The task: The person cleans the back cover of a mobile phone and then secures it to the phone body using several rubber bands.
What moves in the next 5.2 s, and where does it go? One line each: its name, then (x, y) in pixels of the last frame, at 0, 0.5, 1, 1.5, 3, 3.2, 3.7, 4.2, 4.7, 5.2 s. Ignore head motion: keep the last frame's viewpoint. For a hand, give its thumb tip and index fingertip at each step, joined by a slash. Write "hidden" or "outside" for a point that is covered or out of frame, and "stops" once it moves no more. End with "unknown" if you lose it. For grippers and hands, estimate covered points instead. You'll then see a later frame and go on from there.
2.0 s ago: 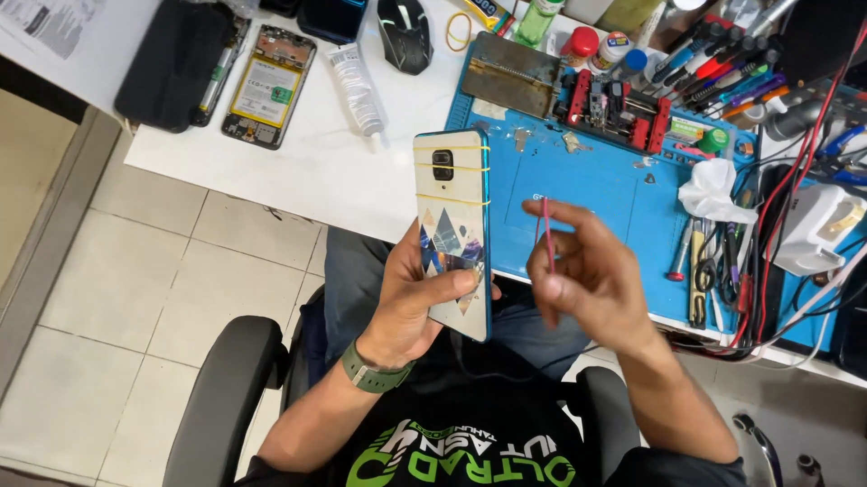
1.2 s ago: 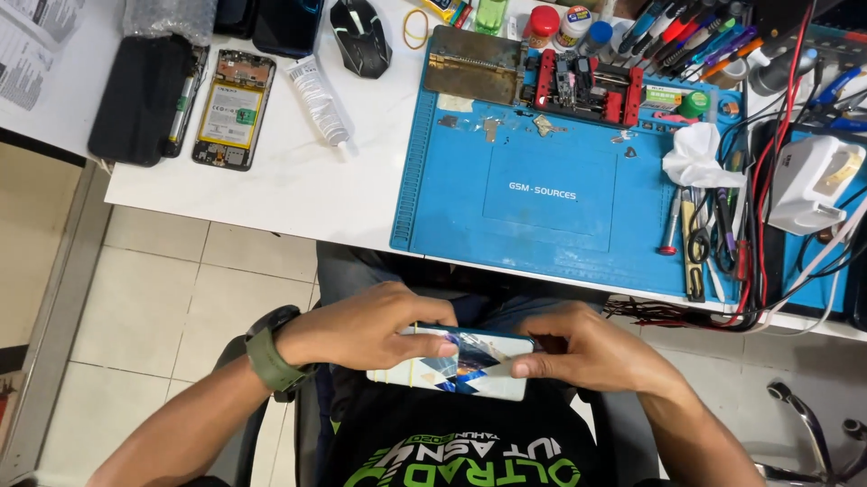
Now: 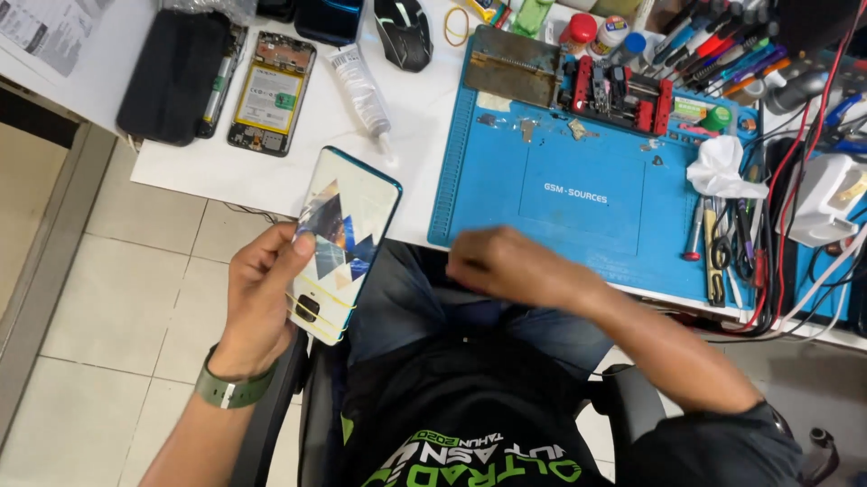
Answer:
white and teal phone with triangle pattern: (341, 243) (296, 221) (316, 204) (539, 300) (552, 297) (543, 302) (569, 303) (559, 296) (652, 325) (661, 323)
yellow-tan rubber band: (457, 26) hidden hidden hidden (531, 306) (527, 309) (545, 315) (539, 307) (615, 354) (641, 353)
left hand: (310, 238)/(322, 241) (259, 224)/(275, 222) (306, 213)/(341, 206) (500, 287)/(505, 276) (518, 287)/(517, 299) (506, 286)/(505, 276) (537, 296)/(535, 279) (526, 293)/(531, 280) (619, 376)/(592, 338) (623, 368)/(609, 330)
right hand: (445, 267)/(463, 271) (460, 43)/(462, 37) outside (545, 211)/(500, 180) (561, 328)/(570, 328) (575, 342)/(596, 319) (589, 369)/(617, 293) (560, 365)/(598, 307) (629, 337)/(618, 313) (635, 342)/(626, 312)

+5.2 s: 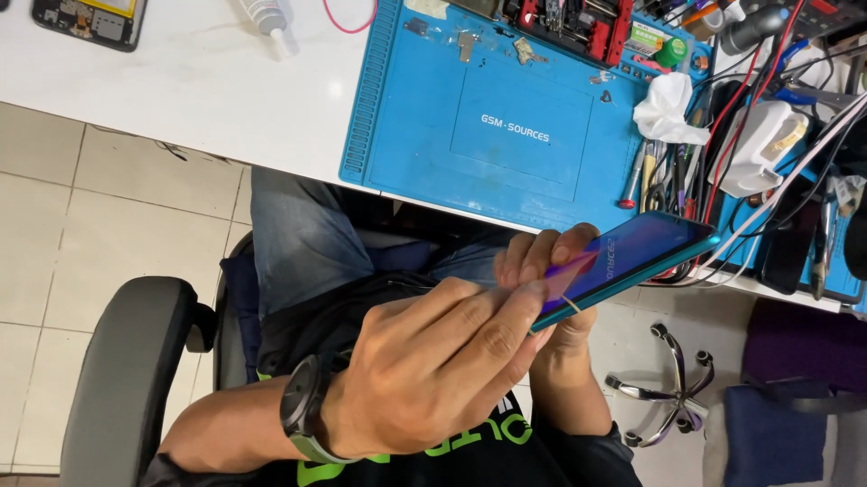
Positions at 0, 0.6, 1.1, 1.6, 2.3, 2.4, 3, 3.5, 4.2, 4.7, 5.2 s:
white and teal phone with triangle pattern: (596, 275) (433, 239) (303, 242) (422, 313) (391, 266) (389, 253) (370, 232) (432, 321) (439, 313) (428, 272) (446, 377)
pink rubber band: (349, 12) (349, 12) outside (408, 207) (416, 259) (417, 258) (439, 281) (453, 303) (473, 292) (451, 257) (487, 364)
yellow-tan rubber band: (570, 304) (417, 283) (305, 266) (407, 334) (381, 283) (381, 269) (364, 247) hidden hidden (421, 291) hidden
left hand: (547, 332)/(536, 285) (409, 253)/(419, 235) (246, 222)/(283, 201) (405, 278)/(426, 248) (377, 226)/(395, 212) (375, 212)/(394, 201) (349, 190)/(360, 198) (439, 300)/(443, 298) (451, 289)/(457, 287) (424, 235)/(436, 235) (455, 343)/(468, 329)
right hand: (565, 294)/(559, 261) (460, 241)/(461, 243) (363, 8)/(359, 15) (420, 189)/(410, 170) (468, 296)/(456, 261) (462, 292)/(449, 273) (520, 355)/(513, 348) (488, 330)/(483, 323) (487, 329)/(495, 296) (480, 299)/(500, 287) (524, 314)/(525, 321)

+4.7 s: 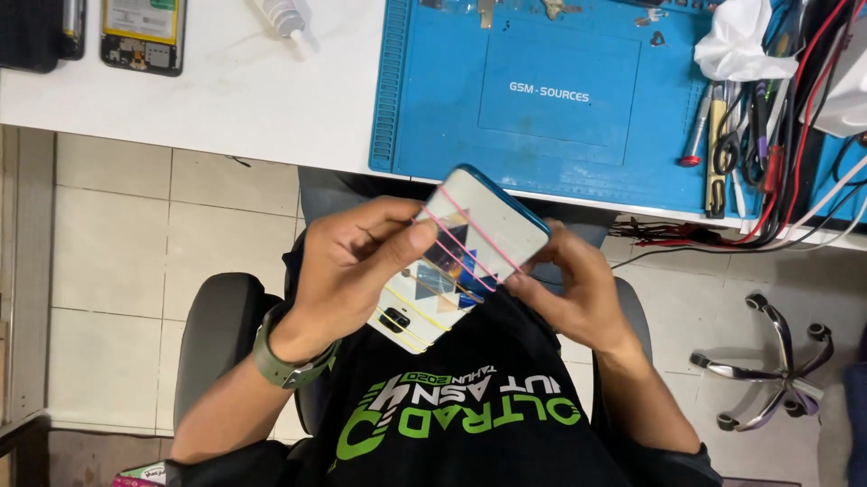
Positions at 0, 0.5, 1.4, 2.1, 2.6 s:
white and teal phone with triangle pattern: (451, 260) (472, 365) (482, 287) (370, 271) (151, 226)
pink rubber band: (470, 243) (520, 350) (510, 270) (377, 222) (89, 163)
yellow-tan rubber band: (438, 280) hidden hidden (368, 276) (157, 234)
left hand: (436, 223)/(450, 222) (477, 330)/(495, 316) (479, 284)/(479, 260) (338, 253)/(328, 208) (80, 207)/(76, 165)
right hand: (513, 283)/(534, 269) (562, 296)/(564, 303) (541, 268)/(555, 266) (408, 46)/(412, 5) outside

